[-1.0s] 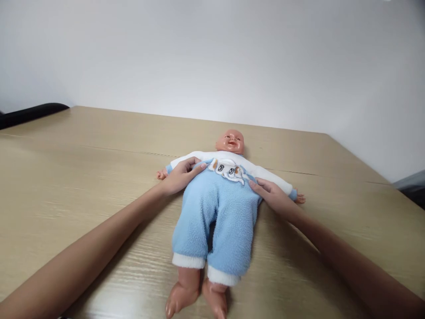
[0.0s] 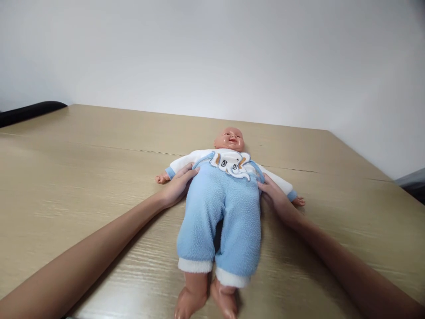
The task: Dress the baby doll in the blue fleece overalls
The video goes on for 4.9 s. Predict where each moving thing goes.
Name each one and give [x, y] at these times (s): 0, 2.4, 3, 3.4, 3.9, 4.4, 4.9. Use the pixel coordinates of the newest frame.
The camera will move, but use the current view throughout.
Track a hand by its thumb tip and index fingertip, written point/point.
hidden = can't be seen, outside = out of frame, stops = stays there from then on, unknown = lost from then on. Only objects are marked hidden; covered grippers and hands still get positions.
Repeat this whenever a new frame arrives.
left hand: [202, 169]/[202, 170] [201, 171]/[201, 175] [201, 167]/[200, 172] [202, 168]/[201, 171] [195, 162]/[196, 164] [195, 166]/[196, 162] [194, 173]/[196, 169]
right hand: [256, 182]/[250, 172] [263, 184]/[258, 179] [262, 182]/[262, 176] [258, 178]/[256, 169] [244, 148]/[245, 153] [200, 164]/[190, 164] [210, 148]/[201, 140]

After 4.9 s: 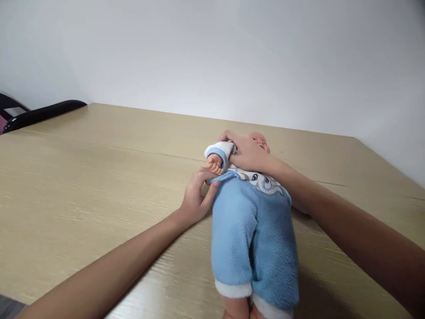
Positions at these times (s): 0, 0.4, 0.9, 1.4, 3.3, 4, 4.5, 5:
baby doll: [253, 211] [249, 209] [248, 208] [249, 208] [245, 203] [248, 205] [247, 204] [243, 204]
blue fleece overalls: [254, 226] [250, 225] [249, 223] [250, 223] [245, 218] [248, 219] [247, 218] [244, 219]
left hand: [216, 183]/[218, 180] [205, 171]/[206, 169] [207, 164]/[204, 169] [211, 165]/[212, 169] [236, 157]/[232, 157] [232, 185]/[233, 178] [227, 175]/[218, 180] [281, 180]/[273, 171]
right hand: [230, 156]/[221, 146] [226, 161]/[217, 155] [223, 169]/[230, 176] [227, 176]/[228, 167] [238, 157]/[238, 157] [249, 166]/[256, 173] [253, 168]/[257, 171] [303, 211]/[304, 191]

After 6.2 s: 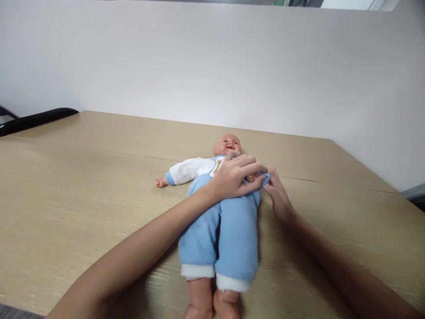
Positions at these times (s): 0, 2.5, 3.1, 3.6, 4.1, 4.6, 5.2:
left hand: [266, 178]/[266, 174] [247, 162]/[244, 161] [240, 164]/[243, 162] [239, 163]/[243, 162] [250, 164]/[250, 163] [265, 190]/[255, 187] [257, 184]/[259, 179]
right hand: [263, 181]/[257, 172] [266, 189]/[262, 186] [282, 193]/[284, 189] [279, 197]/[283, 188] [256, 203]/[253, 193] [257, 192]/[257, 193] [258, 195]/[258, 192]

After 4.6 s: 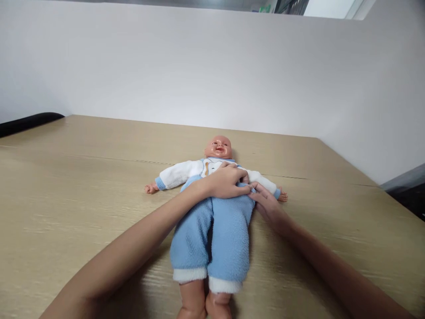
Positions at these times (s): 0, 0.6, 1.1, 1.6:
left hand: [255, 189]/[246, 186] [248, 184]/[250, 179] [246, 178]/[253, 176] [253, 190]/[257, 167]
right hand: [248, 191]/[248, 193] [249, 195]/[249, 192] [268, 198]/[271, 179] [267, 190]/[271, 177]

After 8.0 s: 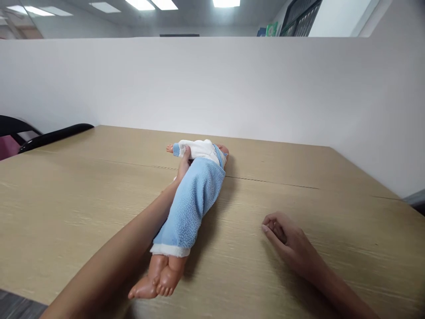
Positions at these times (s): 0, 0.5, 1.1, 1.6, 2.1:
baby doll: hidden [207, 196] [224, 208] stops
blue fleece overalls: hidden [202, 207] [222, 219] stops
right hand: [264, 226]/[265, 229] [263, 221]/[264, 225] [282, 206]/[273, 201] [296, 197]/[278, 195] [259, 190]/[254, 191]

